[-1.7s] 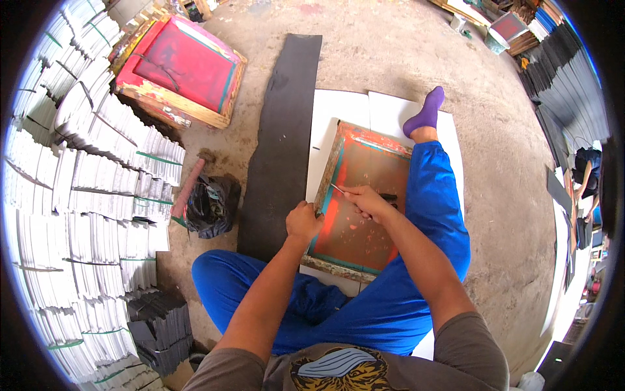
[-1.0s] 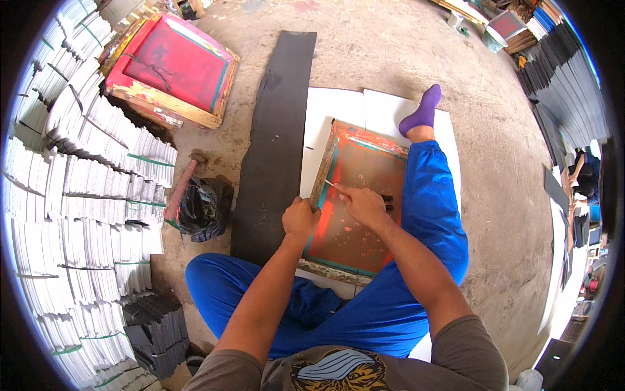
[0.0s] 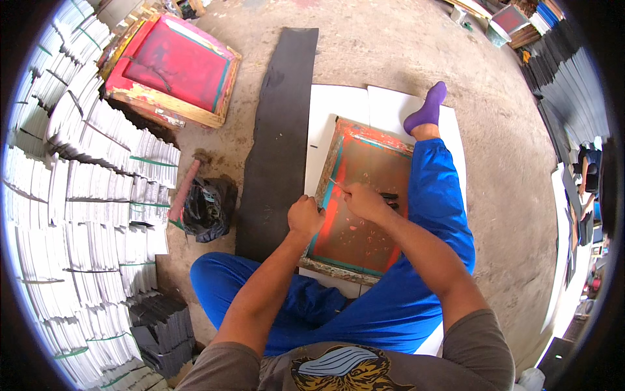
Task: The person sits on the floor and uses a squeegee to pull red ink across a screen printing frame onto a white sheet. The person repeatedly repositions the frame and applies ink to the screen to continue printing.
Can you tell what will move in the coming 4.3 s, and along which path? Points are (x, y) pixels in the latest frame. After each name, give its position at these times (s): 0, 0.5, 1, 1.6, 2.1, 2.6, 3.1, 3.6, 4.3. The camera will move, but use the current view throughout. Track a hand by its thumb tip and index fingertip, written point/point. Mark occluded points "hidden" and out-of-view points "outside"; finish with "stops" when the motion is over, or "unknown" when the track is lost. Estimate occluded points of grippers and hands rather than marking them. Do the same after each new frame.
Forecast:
small screwdriver: (340, 186) (340, 187) (339, 185) (342, 183) (342, 186) (343, 186) (338, 185) (339, 192) (343, 221)
wooden screen printing frame with orange and teal edges: (364, 200) (363, 200) (363, 201) (362, 200) (361, 200) (361, 200) (361, 200) (363, 200) (373, 213)
left hand: (322, 210)/(312, 207) (321, 210)/(312, 206) (321, 210)/(312, 205) (322, 209)/(312, 206) (322, 210)/(311, 206) (322, 210)/(312, 205) (322, 209)/(313, 205) (320, 224)/(306, 213) (328, 248)/(313, 237)
right hand: (346, 199)/(338, 183) (349, 201)/(342, 184) (349, 198)/(341, 182) (350, 193)/(342, 181) (347, 189)/(340, 182) (348, 188)/(341, 184) (341, 188)/(335, 181) (340, 203)/(336, 190) (347, 234)/(346, 216)

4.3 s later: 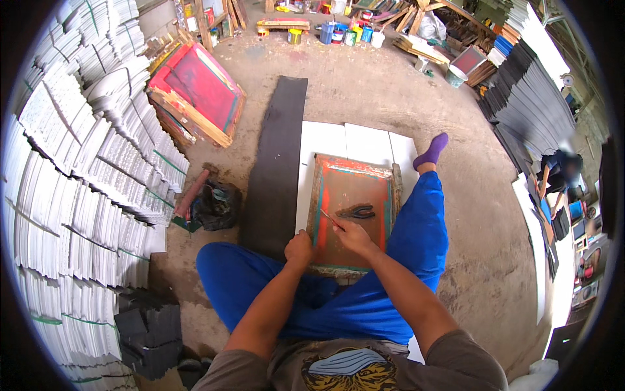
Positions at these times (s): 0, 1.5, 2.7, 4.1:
small screwdriver: (330, 219) (314, 201) (320, 208) (320, 207)
left hand: (317, 248)/(304, 239) (317, 229)/(304, 225) (314, 231)/(295, 234) (314, 239)/(298, 240)
right hand: (335, 228)/(332, 216) (318, 208)/(319, 198) (330, 218)/(324, 208) (333, 219)/(324, 208)

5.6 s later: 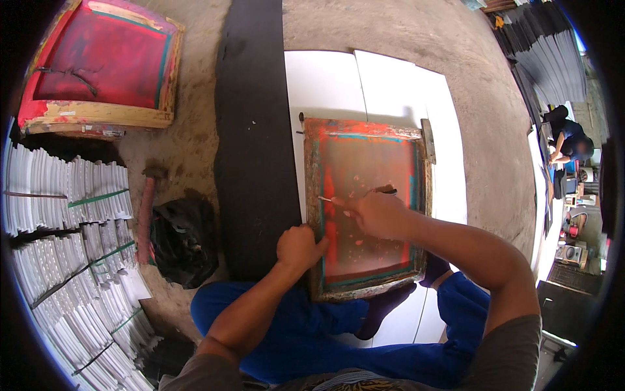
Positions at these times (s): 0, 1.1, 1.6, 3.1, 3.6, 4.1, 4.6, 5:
right hand: (356, 219)/(339, 199) (349, 211)/(335, 198) (351, 206)/(337, 195) (352, 208)/(340, 194) (354, 210)/(342, 193) (357, 217)/(338, 194) (348, 210)/(333, 194) (346, 205)/(335, 196)

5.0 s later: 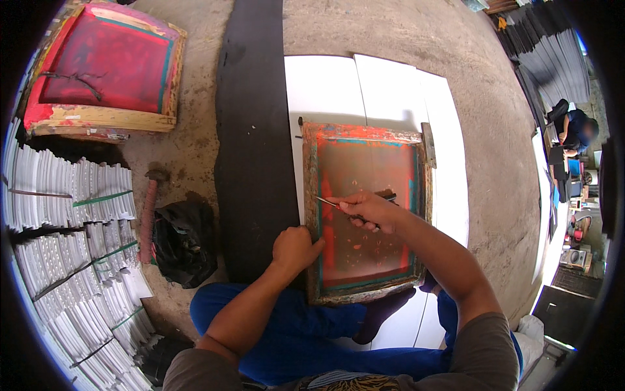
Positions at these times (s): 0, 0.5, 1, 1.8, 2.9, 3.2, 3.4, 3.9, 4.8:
small screwdriver: (333, 204) (330, 194) (332, 193) (331, 192) (332, 192) (336, 199) (337, 199) (332, 202) (331, 195)
right hand: (344, 209)/(333, 201) (349, 207)/(336, 192) (351, 210)/(338, 192) (352, 208)/(336, 191) (355, 211)/(342, 194) (354, 216)/(343, 194) (355, 218)/(340, 195) (351, 225)/(335, 194) (347, 207)/(334, 192)

